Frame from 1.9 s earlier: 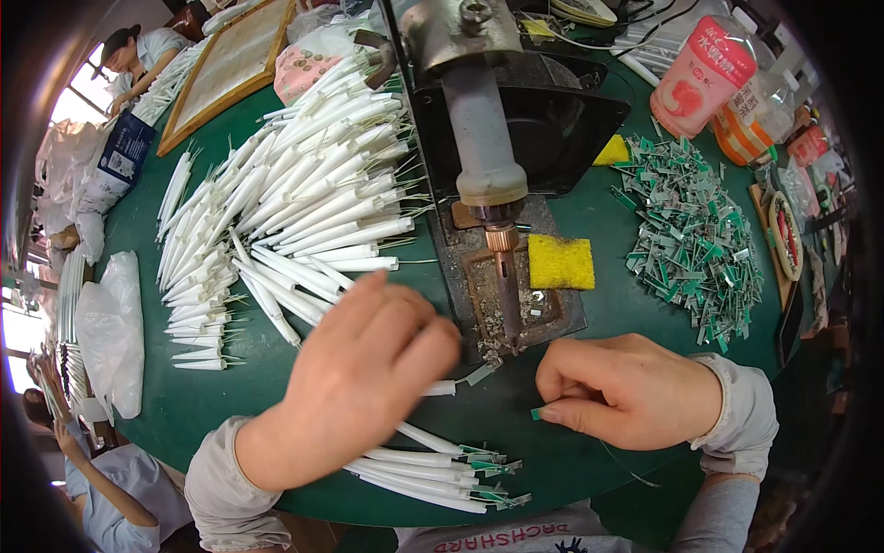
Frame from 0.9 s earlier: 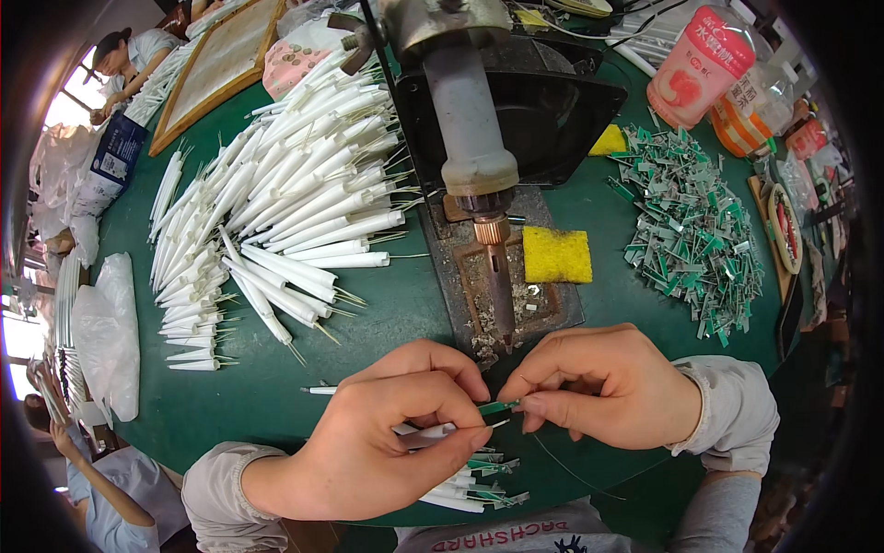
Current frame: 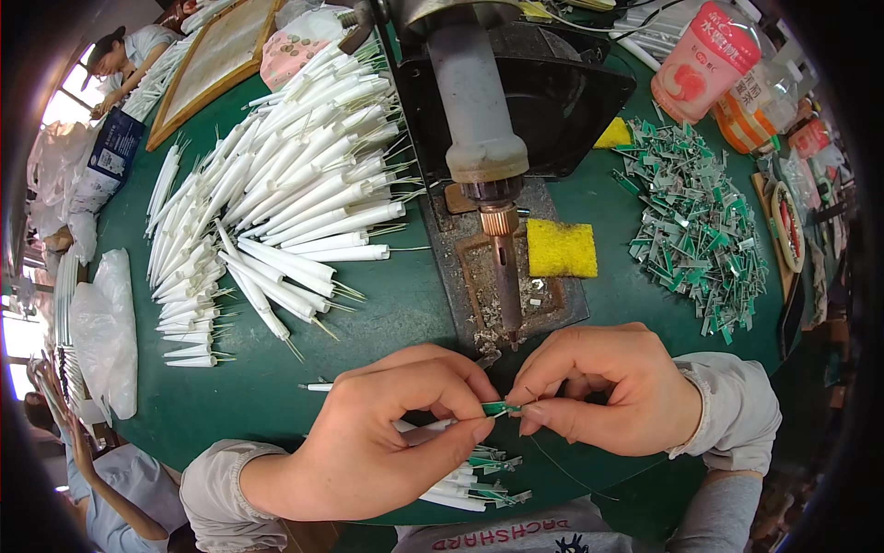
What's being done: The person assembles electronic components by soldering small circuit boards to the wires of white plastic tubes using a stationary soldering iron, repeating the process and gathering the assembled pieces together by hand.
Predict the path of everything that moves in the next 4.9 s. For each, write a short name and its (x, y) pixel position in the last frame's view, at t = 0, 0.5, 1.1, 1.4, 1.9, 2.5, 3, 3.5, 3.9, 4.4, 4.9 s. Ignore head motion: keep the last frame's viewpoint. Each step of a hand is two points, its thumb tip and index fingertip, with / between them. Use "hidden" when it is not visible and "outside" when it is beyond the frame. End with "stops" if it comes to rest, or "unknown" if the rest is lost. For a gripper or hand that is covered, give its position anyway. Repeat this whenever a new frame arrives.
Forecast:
white plastic tube with wires: (414, 427) (415, 428) (428, 439) (427, 441) (408, 433) (416, 392) (411, 387) (402, 387) (397, 388) (391, 388) (389, 413)
small green circuit board: (500, 409) (499, 410) (499, 412) (496, 416) (499, 408) (512, 353) (512, 344) (510, 344) (492, 335) (450, 370) (464, 406)
thin solder wire: (561, 467) (559, 466) (561, 467) (560, 467) (563, 464) (608, 444) (588, 448) (583, 451) (587, 446) (686, 388) (668, 361)
left hand: (478, 433)/(477, 428) (478, 431)/(477, 424) (480, 440)/(477, 433) (477, 441)/(475, 435) (478, 427)/(478, 422) (492, 377)/(485, 372) (494, 367)/(488, 358) (492, 363)/(482, 354) (478, 356)/(464, 349) (425, 390)/(424, 387) (453, 406)/(450, 396)
right hand: (531, 416)/(519, 395) (531, 414)/(520, 395) (530, 413)/(519, 393) (529, 413)/(519, 395) (532, 408)/(519, 392) (547, 383)/(566, 367) (544, 363)/(571, 350) (540, 362)/(564, 347) (538, 365)/(559, 349) (647, 203)/(651, 192) (637, 212)/(643, 201)

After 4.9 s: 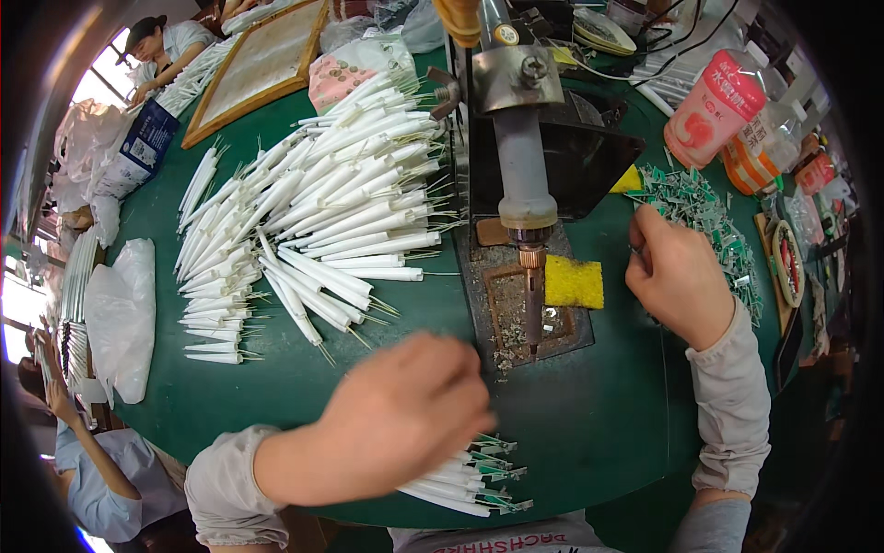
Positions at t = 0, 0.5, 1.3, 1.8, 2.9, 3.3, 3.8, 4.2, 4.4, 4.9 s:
white plastic tube with wires: (413, 417) (408, 439) hidden hidden hidden hidden hidden hidden hidden hidden
small green circuit board: (482, 414) (492, 446) hidden hidden hidden hidden hidden hidden hidden hidden
white plastic tube with wires: (380, 274) (399, 326) (442, 428) (447, 433) (456, 393) (455, 393) hidden hidden hidden (344, 443)
small green circuit board: hidden (578, 341) (521, 413) (521, 414) (524, 361) (527, 360) (523, 356) (517, 361) (509, 368) (497, 375)
thin solder wire: (666, 387) (641, 445) (576, 476) (575, 474) (568, 455) (564, 455) (563, 453) (595, 460) (626, 445) (684, 411)
left hand: (471, 415)/(470, 404) (414, 313)/(424, 298) (492, 431)/(495, 420) (495, 432)/(493, 428) (495, 387)/(496, 381) (493, 382)/(496, 380) (502, 381)/(498, 380) (494, 384)/(490, 382) (483, 387)/(479, 386) (486, 448)/(485, 442)
right hand: (645, 251)/(651, 242) (603, 352)/(608, 340) (550, 419)/(540, 403) (548, 420)/(540, 405) (549, 383)/(572, 375) (548, 380)/(570, 372) (544, 375)/(563, 369) (541, 407)/(560, 395) (561, 421)/(575, 402) (666, 240)/(670, 232)

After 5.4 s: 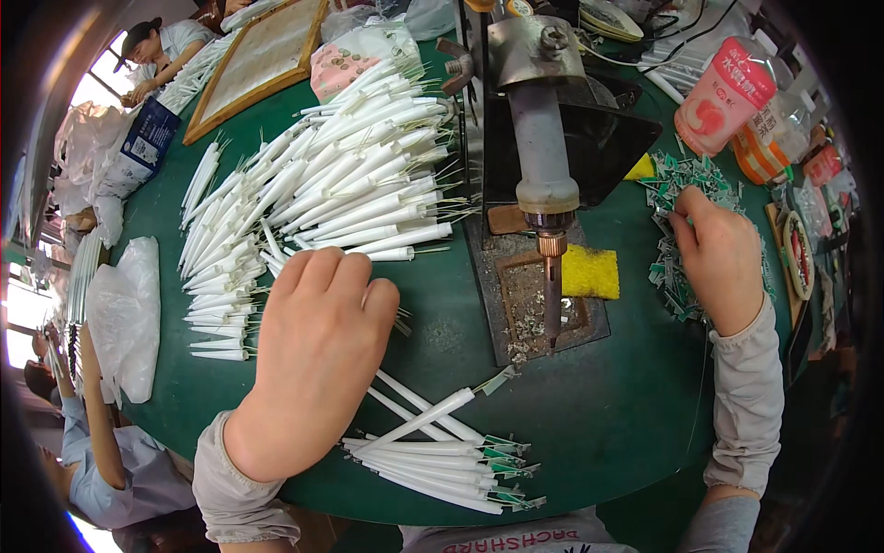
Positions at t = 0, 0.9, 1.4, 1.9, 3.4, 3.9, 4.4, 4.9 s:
white plastic tube with wires: hidden hidden (456, 438) (461, 446) (458, 426) (463, 392) (467, 388) hidden
small green circuit board: hidden hidden (571, 370) (534, 419) (537, 408) (539, 356) (543, 349) (540, 348)
thin solder wire: (702, 387) (687, 401) (662, 469) (618, 476) (589, 466) (610, 449) (603, 446) (598, 444)
left hand: (368, 318)/(368, 305) (453, 420)/(490, 395) (485, 442)/(495, 426) (495, 443)/(506, 429) (507, 425)/(505, 423) (505, 381)/(510, 374) (509, 374)/(512, 369) (520, 372)/(515, 370)
right hand: (679, 217)/(687, 211) (667, 237)/(665, 228) (607, 395)/(602, 387) (555, 436)/(555, 425) (560, 413)/(552, 387) (568, 383)/(587, 367) (571, 367)/(594, 357) (567, 366)/(589, 355)

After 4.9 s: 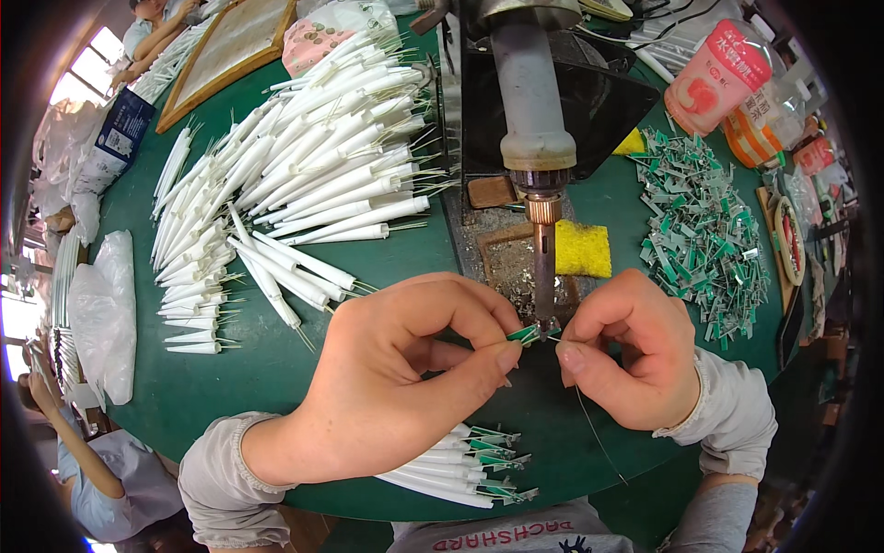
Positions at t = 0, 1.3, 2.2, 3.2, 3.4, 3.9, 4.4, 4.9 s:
small green circuit board: (530, 333) (382, 305) stops
white plastic tube with wires: hidden hidden hidden (456, 418) (458, 406) (467, 364) (448, 375) hidden
small green circuit board: hidden hidden (551, 409) (536, 392) (540, 384) (539, 336) (535, 336) (514, 334)
thin solder wire: (594, 435) hidden (635, 482) (589, 460) (590, 459) (589, 438) (588, 439) (607, 447)
left hand: (507, 359)/(502, 357) (378, 336)/(390, 320) (469, 446)/(499, 419) (495, 416)/(498, 407) (500, 406)/(502, 401) (504, 365)/(504, 357) (502, 362)/(503, 354) (479, 357)/(477, 353)
right hand: (559, 351)/(582, 339) (666, 251)/(673, 234) (567, 416)/(552, 403) (558, 399)/(549, 380) (562, 394)/(555, 374) (563, 359)/(585, 345) (564, 359)/(580, 341) (548, 380)/(566, 367)

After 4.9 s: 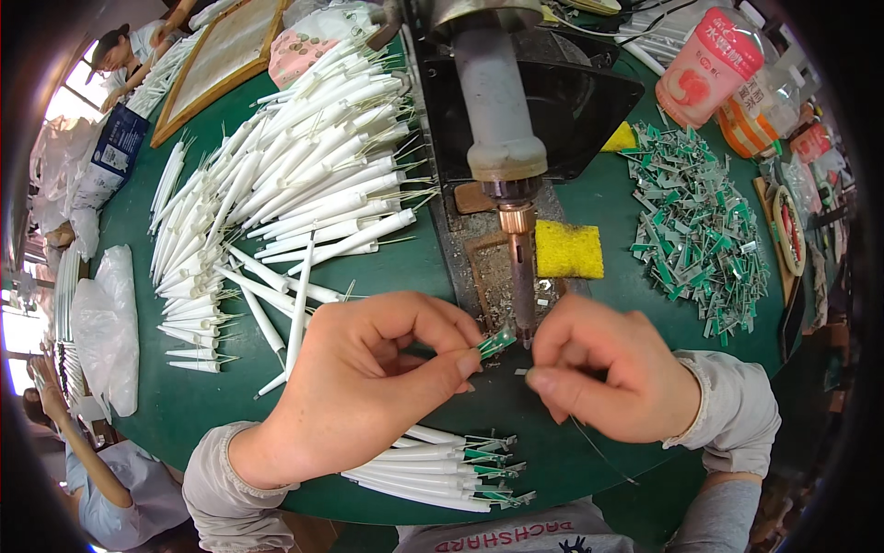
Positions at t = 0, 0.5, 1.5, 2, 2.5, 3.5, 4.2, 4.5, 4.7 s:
small green circuit board: (496, 343) (491, 382) (483, 443) hidden hidden hidden hidden hidden hidden
small green circuit board: hidden (641, 247) (563, 360) (520, 406) (508, 435) (504, 400) (513, 378) (515, 353) (519, 346)
thin solder wire: (598, 451) (684, 401) (637, 450) (581, 461) (574, 475) (575, 458) (575, 447) stops
left hand: (466, 365)/(464, 360) (448, 435)/(451, 433) (376, 368)/(377, 348) (466, 431)/(466, 404) (481, 443)/(489, 420) (479, 427)/(481, 419) (486, 400)/(489, 391) (488, 380)/(486, 368) (489, 376)/(484, 366)
right hand: (537, 385)/(554, 372) (652, 254)/(666, 248) (594, 366)/(594, 347) (546, 407)/(540, 393) (528, 426)/(521, 416) (534, 403)/(529, 390) (540, 383)/(539, 368) (550, 370)/(571, 361) (543, 364)/(568, 353)

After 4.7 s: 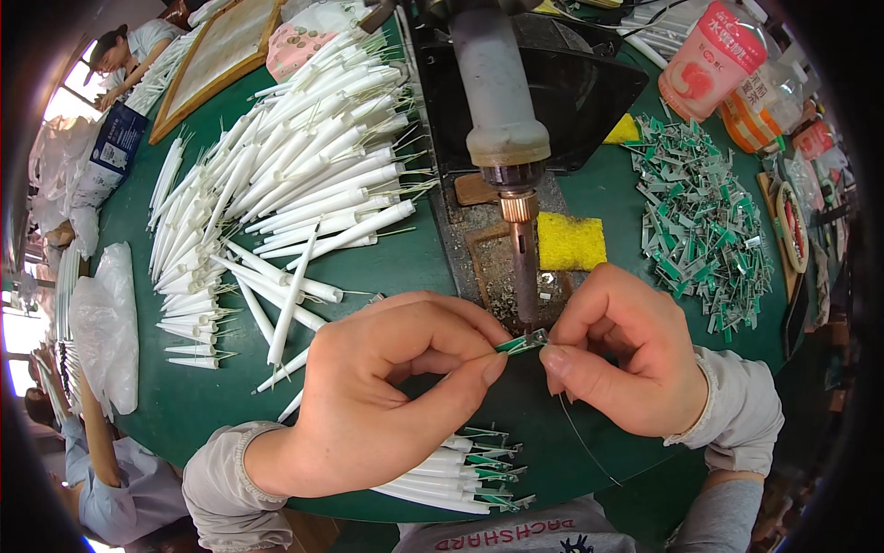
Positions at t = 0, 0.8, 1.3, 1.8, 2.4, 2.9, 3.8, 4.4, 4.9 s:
small green circuit board: (522, 341) (520, 333) (462, 381) hidden hidden hidden hidden hidden hidden
white plastic tube with wires: (312, 288) (312, 288) (312, 288) (312, 288) (374, 336) (320, 402) (430, 424) (432, 376) (437, 373)
small green circuit board: hidden hidden hidden hidden (607, 301) (515, 399) (513, 398) (513, 348) (523, 338)
thin solder wire: (580, 440) (574, 439) (677, 440) (671, 437) (663, 434) (615, 464) (591, 456) (581, 438) (587, 437)
left hand: (491, 372)/(486, 362) (485, 360)/(480, 349) (432, 394)/(431, 394) (465, 448)/(469, 438) (389, 381)/(393, 375) (479, 440)/(492, 429) (485, 421)/(484, 413) (485, 369)/(482, 357) (489, 362)/(487, 349)
right hand: (547, 360)/(573, 350) (545, 350)/(566, 336) (600, 326)/(620, 314) (650, 218)/(660, 205) (637, 318)/(631, 298) (555, 406)/(548, 389) (550, 405)/(544, 387) (565, 366)/(575, 346) (549, 358)/(582, 350)

